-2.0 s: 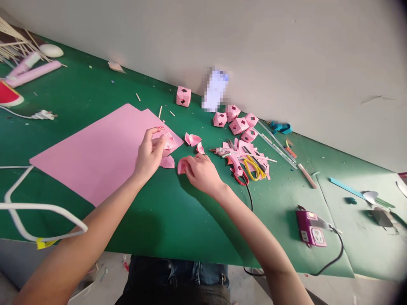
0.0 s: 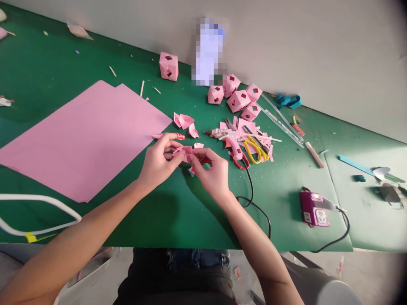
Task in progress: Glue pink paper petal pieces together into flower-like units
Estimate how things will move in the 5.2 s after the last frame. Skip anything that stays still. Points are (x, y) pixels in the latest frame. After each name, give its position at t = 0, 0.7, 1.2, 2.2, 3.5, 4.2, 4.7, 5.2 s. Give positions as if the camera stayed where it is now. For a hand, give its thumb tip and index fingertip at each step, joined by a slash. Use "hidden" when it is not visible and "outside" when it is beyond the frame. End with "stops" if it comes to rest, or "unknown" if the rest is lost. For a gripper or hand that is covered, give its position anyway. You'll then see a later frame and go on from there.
pink paper petal piece: (185, 153) (191, 163) (195, 163) (195, 163) (191, 161) (192, 164) (188, 159) (188, 155)
left hand: (186, 153)/(183, 141) (195, 160)/(186, 144) (190, 159)/(187, 143) (195, 163)/(194, 146) (196, 164)/(192, 148) (196, 164)/(195, 150) (193, 170)/(183, 141) (190, 167)/(188, 154)
right hand: (190, 154)/(187, 154) (195, 164)/(197, 152) (194, 174)/(199, 155) (197, 169)/(197, 160) (192, 172)/(194, 159) (191, 167)/(196, 170) (200, 159)/(195, 160) (207, 148)/(199, 164)

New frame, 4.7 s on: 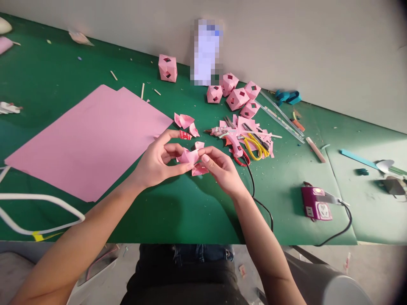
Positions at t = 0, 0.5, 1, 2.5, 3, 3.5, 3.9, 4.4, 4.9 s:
pink paper petal piece: (189, 157) (189, 153) (195, 162) (186, 145) (179, 140) stops
left hand: (195, 167)/(184, 139) (192, 165)/(189, 152) (196, 175)/(206, 181) (183, 147)/(176, 131) (178, 143)/(169, 129) stops
right hand: (201, 156)/(196, 158) (207, 145)/(200, 161) (193, 159)/(195, 165) (221, 142)/(235, 142) (218, 148)/(230, 156) (218, 148)/(223, 150) stops

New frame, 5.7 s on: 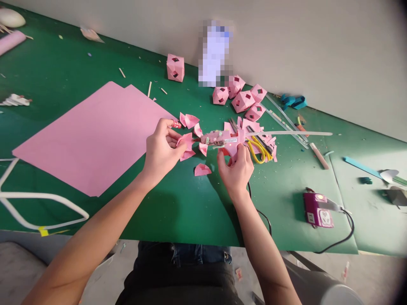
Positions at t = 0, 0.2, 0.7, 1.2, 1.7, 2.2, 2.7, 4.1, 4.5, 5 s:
pink hot glue gun: (228, 141) (228, 141) (229, 140) (230, 140) (236, 135) (234, 137) stops
pink paper petal piece: (186, 141) (186, 141) (187, 141) (188, 143) (191, 146) (196, 151) (195, 151) (200, 159) (201, 160) (204, 157)
left hand: (182, 144)/(177, 129) (182, 143)/(176, 128) (183, 144)/(177, 128) (184, 145)/(178, 129) (189, 148)/(183, 132) (195, 153)/(189, 136) (194, 153)/(189, 137) (199, 157)/(197, 144) (201, 159)/(199, 143) (207, 158)/(201, 142)
right hand: (223, 149)/(229, 152) (222, 150)/(228, 151) (224, 149)/(230, 151) (225, 150)/(231, 151) (230, 141)/(236, 141) (222, 144)/(220, 147) (224, 146)/(222, 146) (199, 159)/(202, 167) (200, 159)/(204, 170) (204, 156)/(209, 167)

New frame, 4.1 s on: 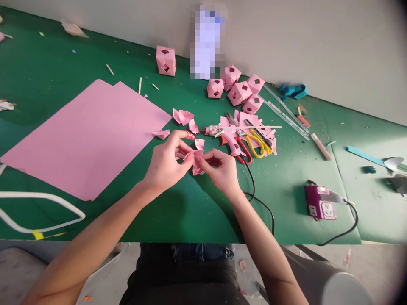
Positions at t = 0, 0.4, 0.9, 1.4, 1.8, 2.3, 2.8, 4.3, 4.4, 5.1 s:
pink hot glue gun: (228, 135) (228, 135) (228, 135) (228, 135) (228, 135) (228, 135) (228, 135) (237, 126) (233, 128) (225, 134)
pink paper petal piece: (195, 157) (197, 158) (200, 155) (202, 157) (201, 158) (202, 158) (202, 158) (183, 141) (182, 142) (178, 138)
left hand: (194, 155)/(192, 140) (196, 157)/(193, 140) (202, 156)/(195, 139) (203, 156)/(197, 141) (200, 155)/(200, 147) (200, 162)/(203, 150) (201, 166)/(209, 147) (183, 141)/(183, 140) (186, 140)/(184, 142) (179, 141)/(181, 146)
right hand: (194, 157)/(199, 164) (194, 156)/(200, 167) (199, 154)/(205, 165) (200, 155)/(207, 165) (197, 160)/(205, 169) (198, 161)/(203, 168) (202, 163)/(197, 160) (228, 136)/(239, 133) (222, 138)/(236, 135) (217, 143)/(230, 139)

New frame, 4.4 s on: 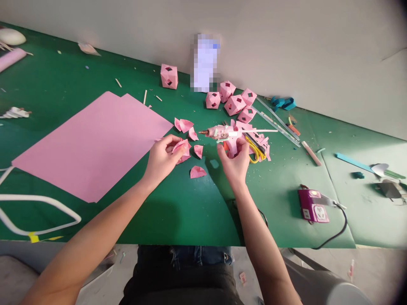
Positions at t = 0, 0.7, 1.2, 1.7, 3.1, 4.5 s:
pink hot glue gun: (228, 136) (221, 140) (222, 141) (222, 141) (224, 142) (228, 142)
right hand: (219, 144)/(232, 142) (214, 149)/(226, 146) (215, 150)/(226, 148) (216, 150)/(227, 147) (215, 152)/(229, 150) (223, 146)/(231, 146)

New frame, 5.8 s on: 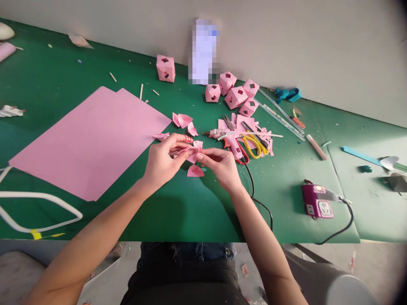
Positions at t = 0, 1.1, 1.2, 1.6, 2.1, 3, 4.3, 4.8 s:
pink paper petal piece: (192, 154) (200, 154) (198, 152) (197, 152) (196, 151) (192, 153) (180, 143) (181, 144)
left hand: (197, 150)/(190, 142) (197, 151)/(196, 146) (196, 148)/(193, 144) (197, 146)/(188, 140) (198, 151)/(190, 140) (195, 149)/(187, 138) (181, 143)/(173, 132) (181, 144)/(174, 133)
right hand: (195, 155)/(195, 154) (203, 151)/(207, 160) (203, 147)/(204, 160) (201, 148)/(201, 160) (198, 150)/(200, 164) (198, 153)/(198, 161) (217, 148)/(229, 146) (219, 149)/(227, 146)

